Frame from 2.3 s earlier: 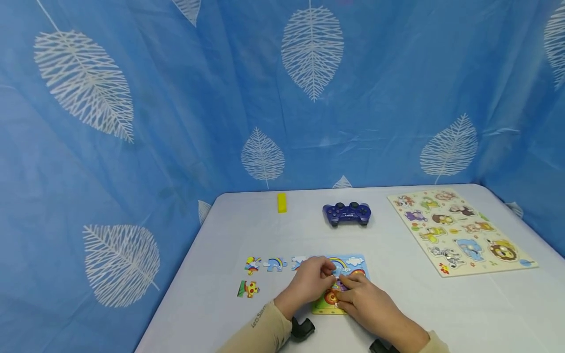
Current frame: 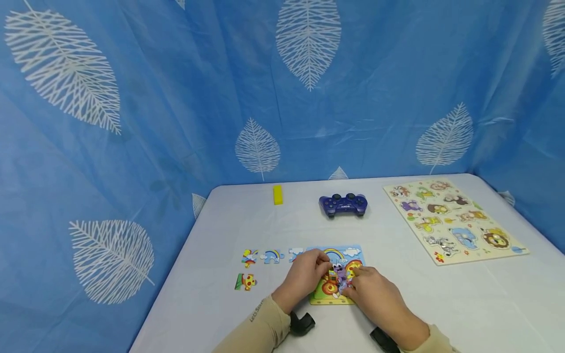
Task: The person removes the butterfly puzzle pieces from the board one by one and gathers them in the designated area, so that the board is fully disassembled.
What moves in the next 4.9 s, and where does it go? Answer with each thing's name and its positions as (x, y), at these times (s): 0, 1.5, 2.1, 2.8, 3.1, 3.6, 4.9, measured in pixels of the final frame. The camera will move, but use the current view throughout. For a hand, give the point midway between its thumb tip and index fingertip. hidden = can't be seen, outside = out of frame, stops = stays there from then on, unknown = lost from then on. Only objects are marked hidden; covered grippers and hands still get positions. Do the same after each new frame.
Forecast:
butterfly face puzzle piece: (338, 271) (271, 281) stops
left hand: (333, 265) (266, 276) (266, 278) (266, 279) (274, 273) (338, 270) (347, 275)

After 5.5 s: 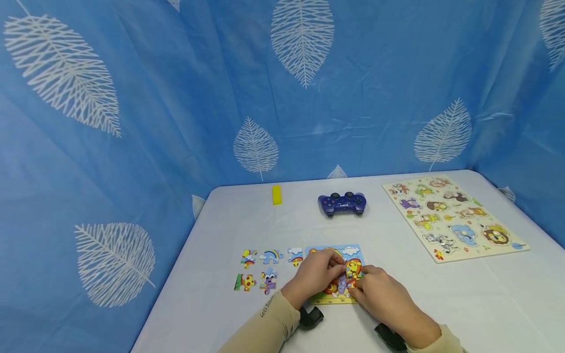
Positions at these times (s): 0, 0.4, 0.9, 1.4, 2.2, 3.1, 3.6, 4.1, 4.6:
yellow and orange wing puzzle piece: (354, 269) (354, 268) (350, 265) (290, 269) (294, 275) stops
left hand: (348, 269) (349, 270) (342, 264) (284, 269) (288, 277) stops

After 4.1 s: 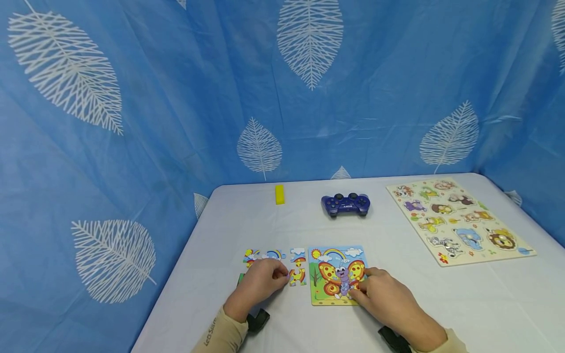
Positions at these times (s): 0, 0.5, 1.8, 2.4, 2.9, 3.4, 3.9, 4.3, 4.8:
left hand: (290, 281) (290, 280) (317, 290) (322, 296) stops
right hand: (356, 299) (356, 299) (339, 300) stops

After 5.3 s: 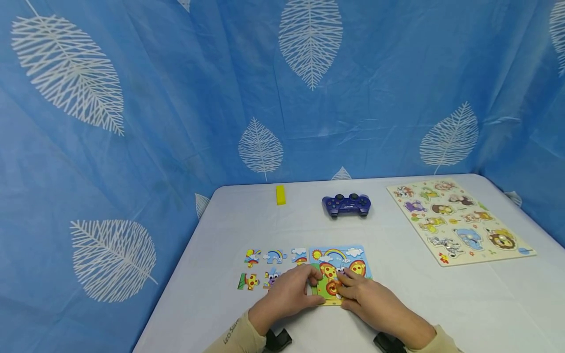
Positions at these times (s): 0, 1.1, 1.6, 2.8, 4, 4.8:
green corner puzzle piece with orange arc: (325, 288) (249, 311) (243, 314) stops
left hand: (326, 293) (249, 316) (241, 317) (323, 293) (336, 295) (336, 295)
right hand: (340, 300) (340, 300) (339, 301) (340, 301) (340, 293) (354, 284)

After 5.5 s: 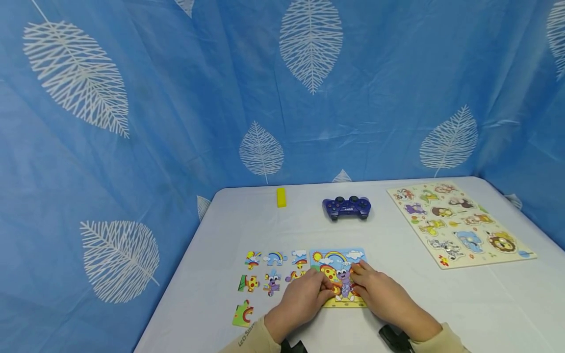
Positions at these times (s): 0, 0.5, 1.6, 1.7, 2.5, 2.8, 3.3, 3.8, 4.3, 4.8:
purple butterfly body puzzle piece: (343, 291) (344, 290) (344, 290) (344, 290) (276, 311) (271, 310) stops
left hand: (335, 296) (337, 293) (335, 294) (335, 294) (269, 311) (264, 311) (263, 314) (266, 309) (333, 288) (353, 294)

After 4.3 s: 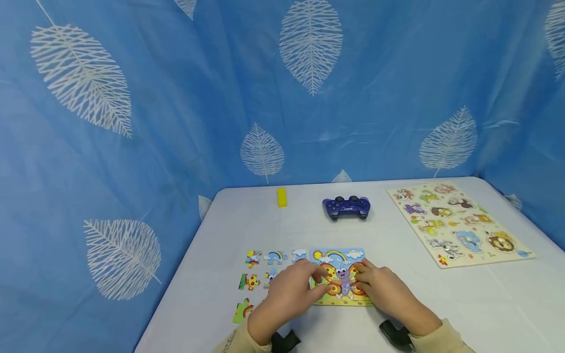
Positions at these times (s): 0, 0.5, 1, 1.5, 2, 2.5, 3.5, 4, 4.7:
corner puzzle piece with round orange wing: (359, 292) (359, 292) (359, 292) (359, 292) (361, 292) (360, 291) (360, 290) (360, 289) (301, 297)
left hand: (331, 286) (352, 293) (356, 291) (357, 293) (357, 294) (357, 294) (357, 286) (358, 285) (298, 295)
right hand: (357, 286) (359, 285) (359, 283) (360, 269) stops

